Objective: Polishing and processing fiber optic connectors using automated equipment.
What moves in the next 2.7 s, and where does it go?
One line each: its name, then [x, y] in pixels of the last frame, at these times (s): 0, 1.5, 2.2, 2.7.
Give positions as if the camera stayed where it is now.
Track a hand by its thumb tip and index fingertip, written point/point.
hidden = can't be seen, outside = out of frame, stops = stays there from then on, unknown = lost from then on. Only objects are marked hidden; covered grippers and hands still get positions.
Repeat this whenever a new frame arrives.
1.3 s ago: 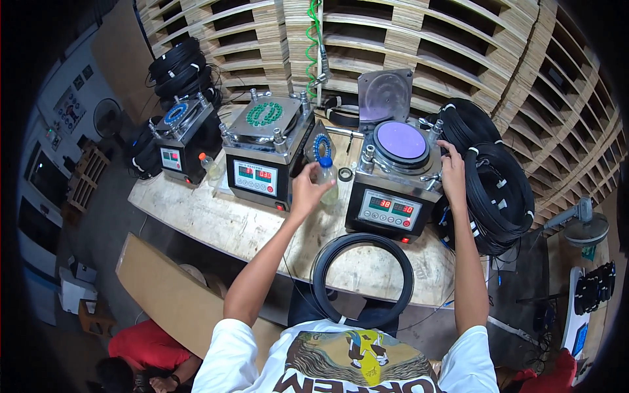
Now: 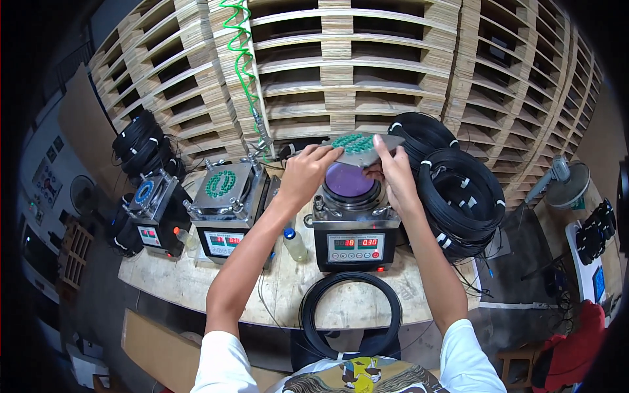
square metal polishing plate with green connectors: [360, 147] [354, 177] stops
left hand: [326, 162]/[336, 150] [330, 180]/[324, 169] [331, 182]/[320, 173] [293, 230]/[292, 228]
right hand: [373, 143]/[371, 145] [378, 176]/[378, 169] [378, 177]/[380, 173] [403, 203]/[401, 199]

